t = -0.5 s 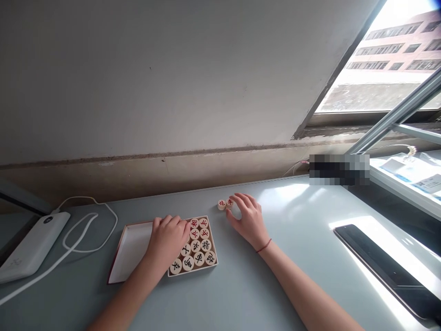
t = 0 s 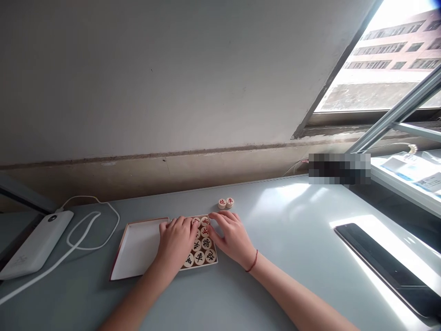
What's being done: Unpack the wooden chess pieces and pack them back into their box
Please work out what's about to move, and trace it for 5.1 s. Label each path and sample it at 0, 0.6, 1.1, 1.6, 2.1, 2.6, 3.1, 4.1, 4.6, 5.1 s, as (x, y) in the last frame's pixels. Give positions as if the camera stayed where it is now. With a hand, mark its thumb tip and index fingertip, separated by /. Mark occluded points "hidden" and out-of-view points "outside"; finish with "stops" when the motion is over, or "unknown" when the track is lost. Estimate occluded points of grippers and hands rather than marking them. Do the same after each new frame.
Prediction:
wooden chess piece with red character: hidden (208, 224) (241, 203) (239, 204) (239, 204) (239, 204) hidden hidden hidden hidden
wooden chess piece with red character: hidden hidden (186, 210) (210, 225) (245, 200) (241, 201) (237, 201) stops
wooden chess piece with red character: hidden hidden hidden hidden hidden hidden hidden hidden (216, 214) (246, 202)
wooden chess piece with red character: hidden hidden hidden hidden hidden hidden hidden hidden (209, 219) (230, 207)
left hand: (194, 222)/(193, 226) (206, 223)/(207, 226) (190, 214)/(189, 207) (207, 232)/(214, 224) (199, 225)/(204, 216) (195, 223)/(200, 217) (196, 224)/(200, 218) (204, 223)/(203, 226) (207, 222)/(206, 222) (201, 220)/(207, 216)
right hand: (210, 226)/(207, 219) (209, 231)/(201, 223) (241, 203)/(238, 205) (208, 226)/(204, 228) (244, 203)/(242, 201) (240, 205)/(241, 202) (237, 205)/(236, 203) (210, 225)/(208, 226) (220, 219)/(216, 210) (240, 204)/(238, 195)

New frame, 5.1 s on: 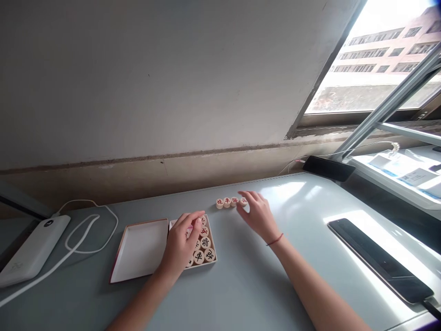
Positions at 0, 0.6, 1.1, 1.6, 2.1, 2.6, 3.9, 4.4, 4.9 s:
open chess box tray: (195, 242) (195, 242) (195, 242) (191, 243) (193, 249) (194, 249) (194, 253) stops
wooden chess piece with red character: (228, 206) (246, 196) (245, 199) stops
left hand: (200, 220)/(205, 216) (202, 225)/(204, 215) (196, 224)/(201, 216) (177, 229)/(176, 236) (175, 240)/(176, 244) (177, 241)/(179, 245) (187, 239)/(184, 242) (174, 235)/(176, 236) (178, 244)/(179, 240)
right hand: (238, 203)/(236, 195) (245, 196)/(244, 195) (245, 203)/(244, 200) (206, 227)/(206, 234) (207, 229)/(206, 234) (207, 230)/(205, 235) (200, 249)/(196, 237) (226, 219)/(222, 213) (224, 217)/(224, 217)

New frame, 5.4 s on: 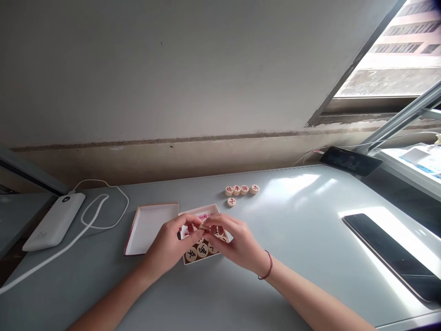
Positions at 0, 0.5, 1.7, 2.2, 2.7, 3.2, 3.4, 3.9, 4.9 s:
wooden chess piece with red character: (203, 226) (231, 200) stops
wooden chess piece with red character: hidden hidden hidden hidden (197, 224) (199, 220) (200, 221) (203, 223) (229, 205)
left hand: (202, 228)/(201, 227) (197, 224)/(201, 221) (195, 223)/(200, 223) (201, 258)/(206, 221) (197, 225)/(197, 227) (197, 221)/(197, 223) (198, 222)/(197, 223) (200, 225)/(201, 224) (216, 224)/(217, 210)
right hand: (207, 236)/(203, 230) (233, 196)/(234, 202) (233, 203)/(233, 201) (220, 212)/(216, 215) (217, 214)/(215, 215) (211, 227)/(202, 219) (211, 229)/(204, 226) (213, 223)/(208, 221) (228, 208)/(230, 219)

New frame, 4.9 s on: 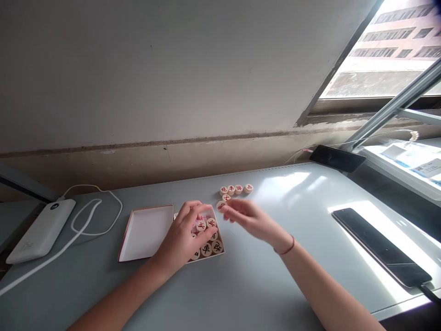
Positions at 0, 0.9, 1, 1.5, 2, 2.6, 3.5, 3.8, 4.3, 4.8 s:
wooden chess piece with red character: (222, 206) (235, 199) (236, 198) (236, 200) (235, 196) stops
wooden chess piece with red character: hidden hidden hidden hidden hidden hidden (193, 213) (199, 216) (234, 199) (243, 199)
left hand: (210, 225)/(210, 211) (192, 218)/(198, 216) (192, 219)/(197, 216) (192, 218)/(197, 217) (191, 218)/(196, 217) (201, 224)/(199, 229) (195, 216)/(197, 212) (201, 222)/(201, 211) (210, 234)/(212, 217) (205, 231)/(211, 222)
right hand: (221, 209)/(224, 220) (236, 206)/(241, 198) (235, 204)/(237, 195) (237, 207)/(238, 201) (236, 202)/(242, 207) (220, 222)/(208, 222) (246, 202)/(252, 208) (241, 197)/(253, 206) (234, 203)/(239, 212) (244, 200)/(252, 209)

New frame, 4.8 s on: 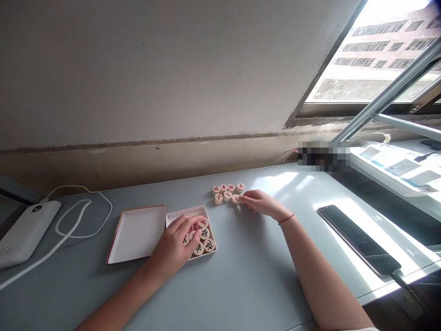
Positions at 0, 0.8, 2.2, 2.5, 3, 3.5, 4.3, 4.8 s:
wooden chess piece with red character: hidden hidden (250, 189) (243, 196) (242, 196) (241, 197) (241, 198) hidden
wooden chess piece with red character: hidden hidden (201, 218) (200, 221) (200, 221) (201, 222) (241, 193) (240, 193)
left hand: (198, 229)/(204, 221) (191, 226)/(196, 221) (201, 221)/(200, 222) (199, 224)/(199, 224) (199, 226)/(199, 225) (200, 224)/(201, 218) (195, 223)/(199, 222) (174, 229)/(175, 241)
right hand: (236, 199)/(244, 208) (234, 201)/(242, 206) (249, 189)/(254, 196) (243, 196)/(251, 203) (249, 196)/(241, 192) (223, 203)/(220, 203) (241, 194)/(248, 204) (225, 205)/(222, 208)

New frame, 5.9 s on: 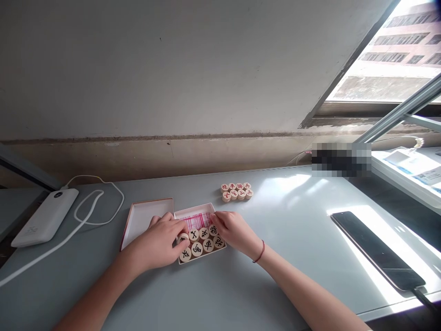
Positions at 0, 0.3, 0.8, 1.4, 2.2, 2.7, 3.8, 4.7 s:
open chess box tray: (199, 234) (198, 220) (195, 216) (195, 216) (193, 217) (195, 216) (198, 214) (198, 208)
wooden chess piece with black character: hidden hidden (208, 216) (231, 208) (230, 211) hidden hidden hidden
wooden chess piece with black character: hidden (185, 218) (194, 216) (201, 218) (232, 207) (231, 206) (229, 202) (229, 202)
wooden chess piece with black character: hidden hidden hidden hidden (189, 208) (189, 208) (193, 208) (217, 215)
left hand: (187, 239)/(187, 244) (190, 219)/(189, 220) (197, 217)/(195, 215) (202, 221)/(200, 215) (178, 206)/(177, 200) (175, 208)/(176, 201) (187, 207)/(189, 205) (219, 212)/(218, 214)
right hand: (213, 215)/(224, 226) (214, 214)/(219, 226) (208, 213)/(203, 209) (232, 204)/(234, 208) (232, 202)/(244, 213) (231, 213)/(244, 215) (216, 238)/(230, 229) (216, 221)/(223, 224)

